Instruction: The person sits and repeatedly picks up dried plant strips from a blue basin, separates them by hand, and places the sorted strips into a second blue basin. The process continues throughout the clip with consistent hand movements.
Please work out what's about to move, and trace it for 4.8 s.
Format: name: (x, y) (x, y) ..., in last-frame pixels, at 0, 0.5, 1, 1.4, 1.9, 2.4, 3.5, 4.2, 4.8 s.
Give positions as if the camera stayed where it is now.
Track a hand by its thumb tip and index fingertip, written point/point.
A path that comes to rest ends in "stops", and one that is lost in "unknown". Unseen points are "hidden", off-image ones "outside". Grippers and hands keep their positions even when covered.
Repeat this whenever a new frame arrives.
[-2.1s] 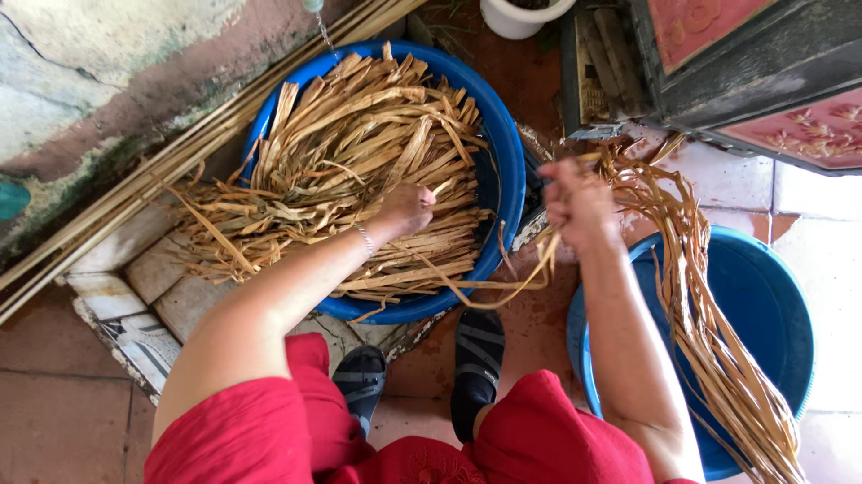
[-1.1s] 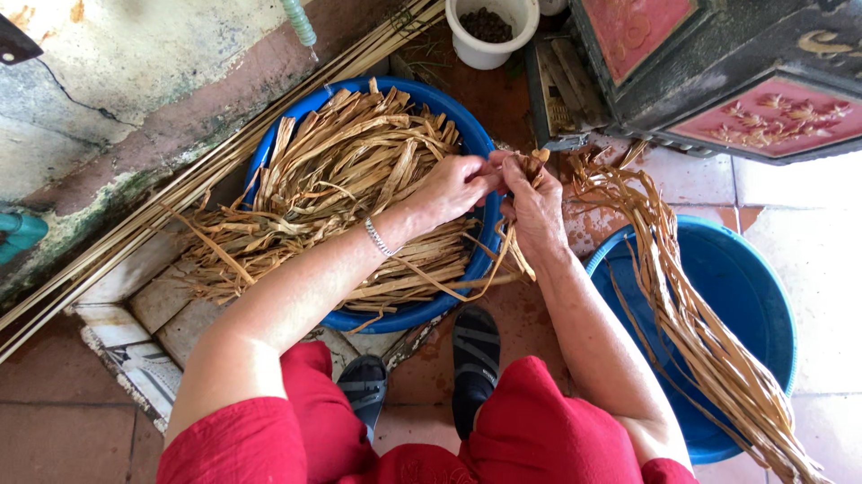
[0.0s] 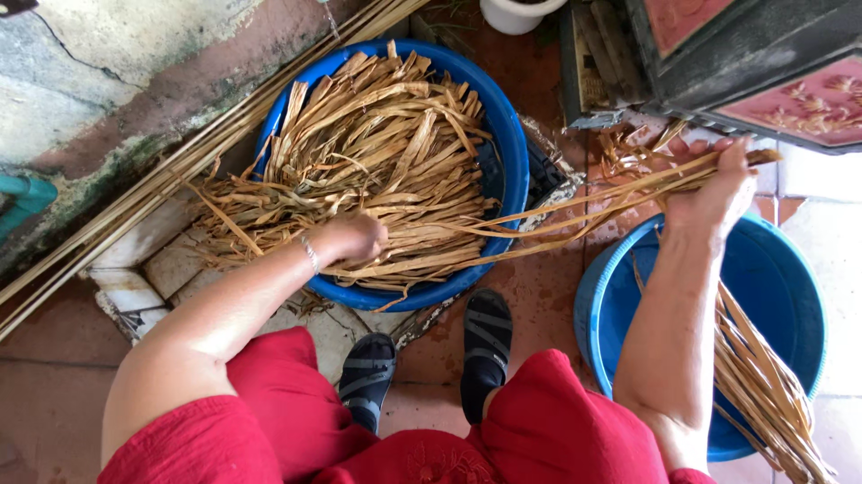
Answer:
thick bundle of dried plant strips: (593, 208) (584, 219) (544, 209) (537, 208) (522, 189) (555, 198) (591, 220) (552, 226) (527, 207)
left hand: (371, 239)/(392, 232) (431, 211)/(424, 220) (479, 187)/(480, 184) (525, 145)/(535, 154) (521, 165)/(521, 178) (501, 216)/(487, 223) (400, 260)/(390, 259) (399, 204)/(415, 208) (466, 194)/(477, 191)
right hand: (749, 145)/(727, 153) (622, 124)/(628, 127) (550, 128)/(536, 131) (552, 131)/(529, 123) (594, 112)/(572, 127) (701, 126)/(685, 138) outside/(835, 169) (601, 130)/(607, 145) (545, 136)/(544, 132)

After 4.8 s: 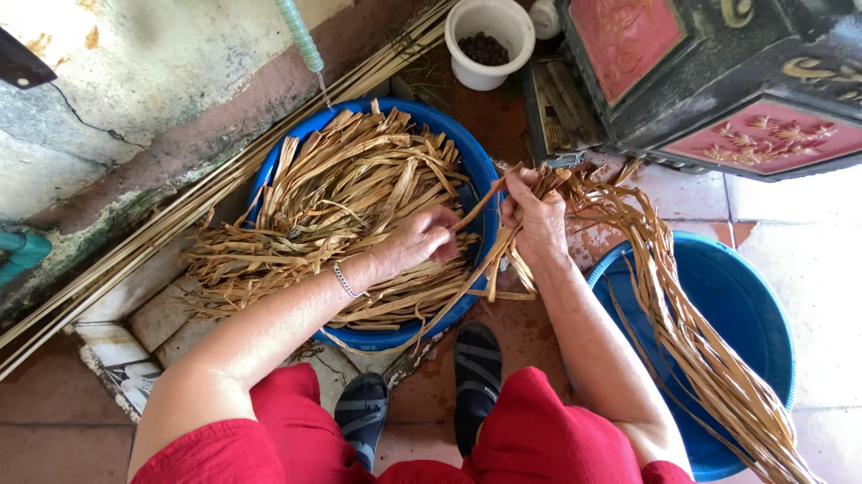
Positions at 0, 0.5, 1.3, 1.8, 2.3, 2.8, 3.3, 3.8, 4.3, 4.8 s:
thick bundle of dried plant strips: (504, 239) (492, 248) (541, 237) (542, 248) (540, 247) (499, 244) (509, 248) (497, 250) (482, 239) (533, 227)
left hand: (448, 231)/(457, 227) (489, 194)/(494, 217) (443, 266)/(429, 273) (375, 300)/(369, 301) (396, 243)/(396, 241) (451, 225)/(455, 231) (494, 188)/(497, 200) (497, 194)/(499, 202) (493, 205)/(482, 209) (479, 248)/(466, 260)
right hand: (514, 176)/(513, 173) (508, 180)/(491, 188) (658, 184)/(647, 177) (700, 183)/(688, 185) (582, 164)/(582, 174) (507, 175)/(497, 164) (518, 182)/(507, 175) (521, 171)/(492, 171) (540, 158)/(531, 165) (635, 159)/(631, 161)

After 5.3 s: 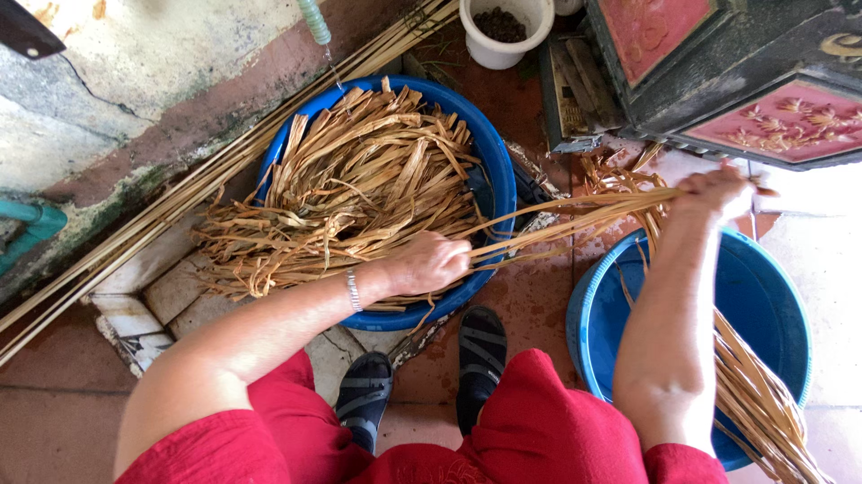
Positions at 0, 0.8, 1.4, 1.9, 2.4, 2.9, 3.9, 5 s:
thick bundle of dried plant strips: (566, 219) (590, 219) (522, 258) (509, 243) (501, 197) (532, 161) (581, 185) (569, 212)
left hand: (461, 257)/(446, 269) (365, 262)/(363, 263) (422, 187)/(440, 182) (471, 212)/(470, 194) (475, 98)/(501, 96) (505, 172)/(497, 198) (445, 282)/(443, 284) (423, 187)/(421, 192)
right hand: (765, 179)/(732, 161) (758, 159)/(734, 164) (517, 178)/(509, 187) (526, 152)/(520, 153) (495, 73)/(476, 84) outside (799, 17)/(774, 26) (545, 100)/(539, 114)

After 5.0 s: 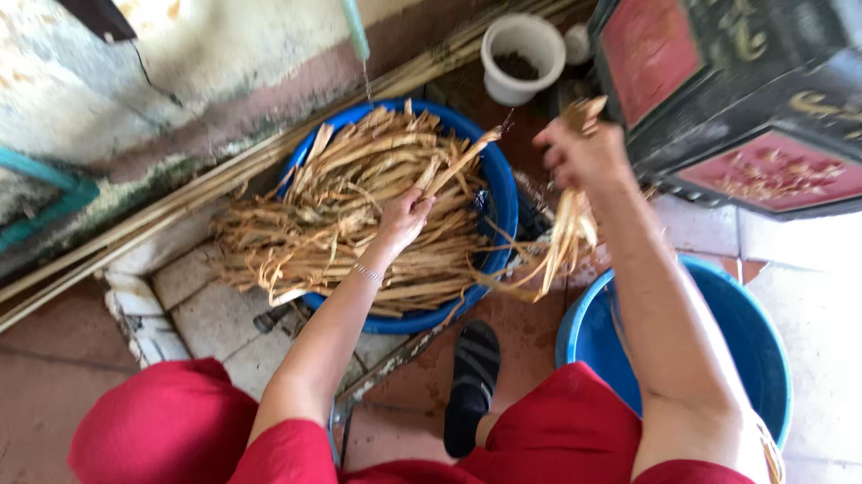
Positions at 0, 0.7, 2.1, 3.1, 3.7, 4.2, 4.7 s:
thick bundle of dried plant strips: (566, 229) (532, 205) (560, 186) (562, 203) (542, 155) (467, 176) (460, 138)
left hand: (434, 198)/(431, 202) (495, 133)/(507, 136) (512, 228)/(525, 240) (430, 298)/(426, 319) (386, 267)/(392, 265) (493, 219)/(483, 135) (356, 199)/(349, 216)
right hand: (551, 126)/(545, 139) (503, 120)/(498, 113) (678, 84)/(663, 80) (742, 83)/(731, 86) outside (513, 7)/(486, 37) (569, 59)/(571, 64)

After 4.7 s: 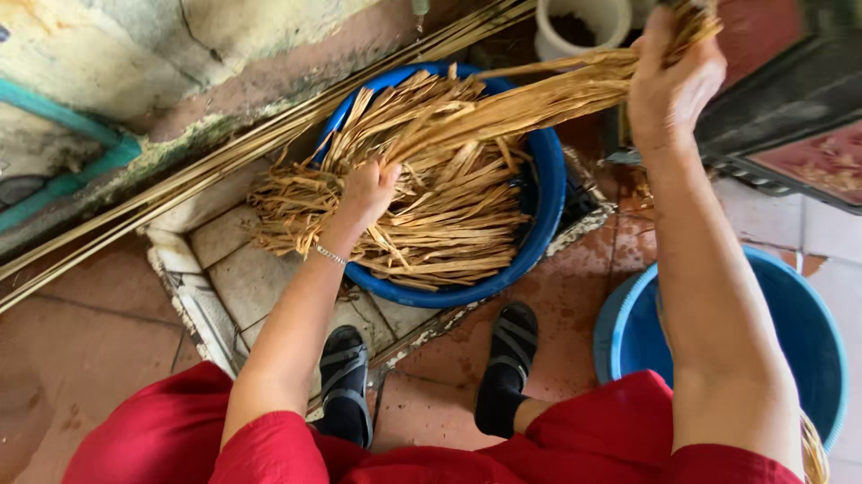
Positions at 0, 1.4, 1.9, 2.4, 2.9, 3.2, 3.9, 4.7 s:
thick bundle of dried plant strips: (519, 108) (436, 213) (537, 165) (525, 96) (411, 67) (399, 85) (573, 167) (642, 271)
left hand: (399, 169)/(389, 186) (398, 218)/(396, 223) (533, 210)/(528, 114) (552, 48)/(544, 65) outside (379, 9)/(356, 23) (542, 193)/(534, 191) (497, 222)/(487, 217)
right hand: (662, 18)/(662, 25) (476, 210)/(476, 196) (553, 132)/(556, 135) (490, 159)/(503, 116) (472, 176)/(475, 167) (479, 178)/(472, 160) (586, 152)/(569, 150) (834, 346)/(815, 346)

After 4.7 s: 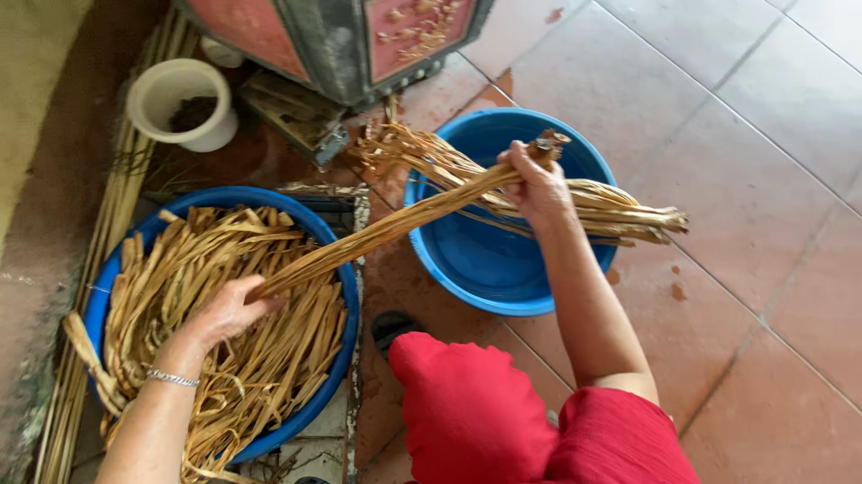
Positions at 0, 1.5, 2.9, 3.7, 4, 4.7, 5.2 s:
thin bunch of dried plant strips: hidden hidden (315, 283) (356, 260) (349, 261) (368, 275) (339, 288)
left hand: (280, 304)/(273, 306) (272, 325)/(281, 314) (319, 284)/(328, 282) (342, 321)/(348, 328) (311, 345)/(319, 349) (287, 321)/(285, 320) (301, 311)/(304, 309)
right hand: (517, 147)/(514, 156) (513, 189)/(509, 190) (295, 276)/(288, 290) (379, 146)/(371, 156) (387, 131)/(384, 140) (344, 201)/(339, 208) (303, 238)/(297, 239)

